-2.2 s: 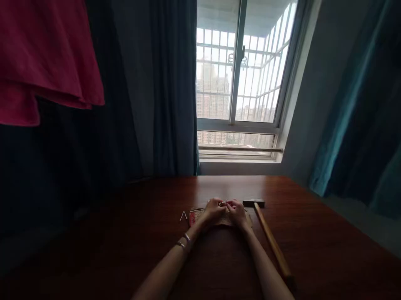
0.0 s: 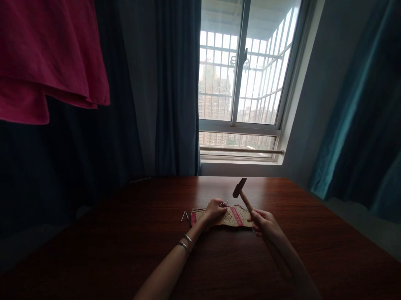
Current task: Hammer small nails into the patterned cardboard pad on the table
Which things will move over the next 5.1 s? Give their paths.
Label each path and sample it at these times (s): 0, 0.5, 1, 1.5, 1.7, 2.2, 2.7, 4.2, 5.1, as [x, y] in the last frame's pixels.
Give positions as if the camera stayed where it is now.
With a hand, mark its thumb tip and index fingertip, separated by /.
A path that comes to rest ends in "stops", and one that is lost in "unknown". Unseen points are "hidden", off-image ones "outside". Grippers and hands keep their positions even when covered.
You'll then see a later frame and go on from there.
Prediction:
wooden-handled hammer: [258, 223] [252, 220] [252, 222] [253, 221] [251, 222] [251, 223] [251, 221] [251, 224] [249, 226]
right hand: [250, 211]/[249, 217] [241, 209]/[240, 211] [240, 210]/[237, 211] [242, 210]/[239, 212] [240, 210]/[237, 212] stops

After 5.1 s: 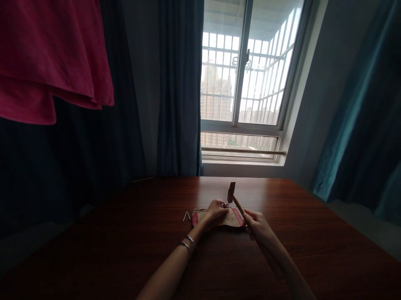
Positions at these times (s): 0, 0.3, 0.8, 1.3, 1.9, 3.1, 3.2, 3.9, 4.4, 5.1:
wooden-handled hammer: [252, 227] [251, 227] [257, 223] [260, 227] [258, 228] [252, 230] stops
right hand: [243, 213]/[238, 213] [242, 214]/[237, 214] [250, 210]/[248, 207] [254, 213]/[252, 211] [251, 216]/[251, 212] [244, 217]/[239, 214] [244, 217]/[239, 213] [243, 217]/[238, 213] [244, 216]/[240, 209] [244, 215]/[240, 209]

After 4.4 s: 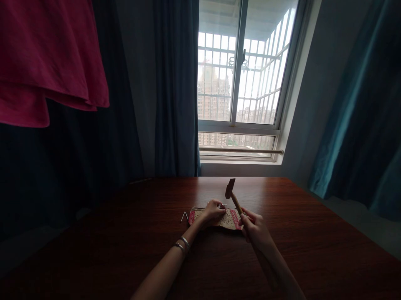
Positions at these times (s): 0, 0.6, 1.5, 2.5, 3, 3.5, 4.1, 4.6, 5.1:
wooden-handled hammer: [248, 227] [249, 226] [247, 229] [249, 232] [266, 227] [272, 232] [267, 229] stops
left hand: [226, 211]/[224, 211] [227, 211]/[225, 212] [226, 211]/[225, 212] [226, 211]/[224, 211] [218, 216]/[221, 204] [213, 233]/[216, 207] [217, 213]/[218, 207] [212, 207]/[214, 204] unknown
right hand: [240, 215]/[236, 209] [240, 215]/[237, 208] [239, 217]/[236, 210] [241, 219]/[237, 212] [260, 220]/[260, 212] [268, 227]/[266, 222] [262, 223]/[262, 219] stops

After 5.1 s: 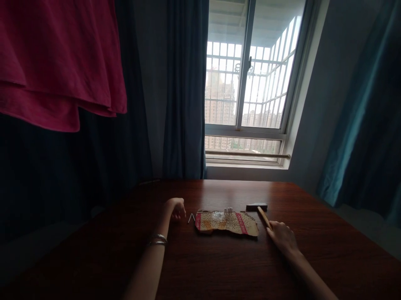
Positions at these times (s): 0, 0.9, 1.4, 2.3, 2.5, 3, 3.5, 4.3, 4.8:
small metal nail: [190, 218] [190, 214] [222, 216] [240, 207] [241, 202] [235, 209] stops
right hand: [269, 228]/[269, 227] [267, 223]/[265, 221] [232, 218]/[227, 216] [240, 210]/[238, 212] [239, 204]/[238, 207] [236, 209]/[235, 212] stops

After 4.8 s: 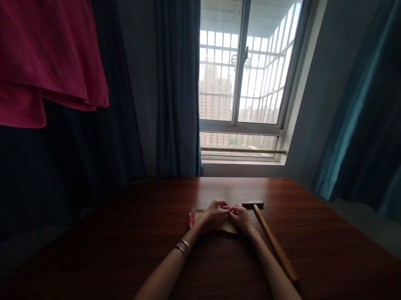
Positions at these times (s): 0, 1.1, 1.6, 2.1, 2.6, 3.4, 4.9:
wooden-handled hammer: [271, 238] [270, 236] [268, 229] [258, 230] [256, 225] stops
right hand: [230, 211]/[228, 213] [264, 219]/[264, 213] [263, 220]/[263, 221] [248, 214]/[243, 206] [244, 211]/[241, 203] stops

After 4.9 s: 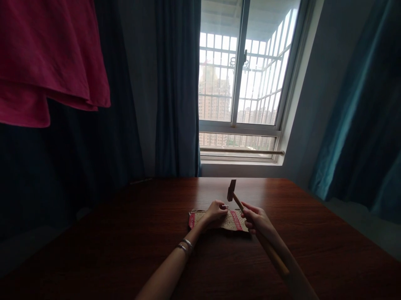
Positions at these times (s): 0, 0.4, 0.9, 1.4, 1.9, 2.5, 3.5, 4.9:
wooden-handled hammer: [253, 224] [253, 224] [251, 227] [253, 227] [268, 226] [271, 231] [273, 235] [274, 236]
left hand: [227, 211]/[227, 213] [227, 211]/[227, 213] [228, 211]/[227, 212] [228, 211]/[227, 213] [218, 195]/[219, 194] [189, 213]/[187, 211] [195, 219]/[186, 217] [190, 218]/[186, 213]
right hand: [242, 210]/[240, 203] [242, 210]/[240, 203] [241, 211]/[239, 205] [244, 212]/[242, 205] [261, 215]/[260, 206] [268, 223]/[265, 215] [267, 226]/[263, 220] [266, 225]/[262, 216]

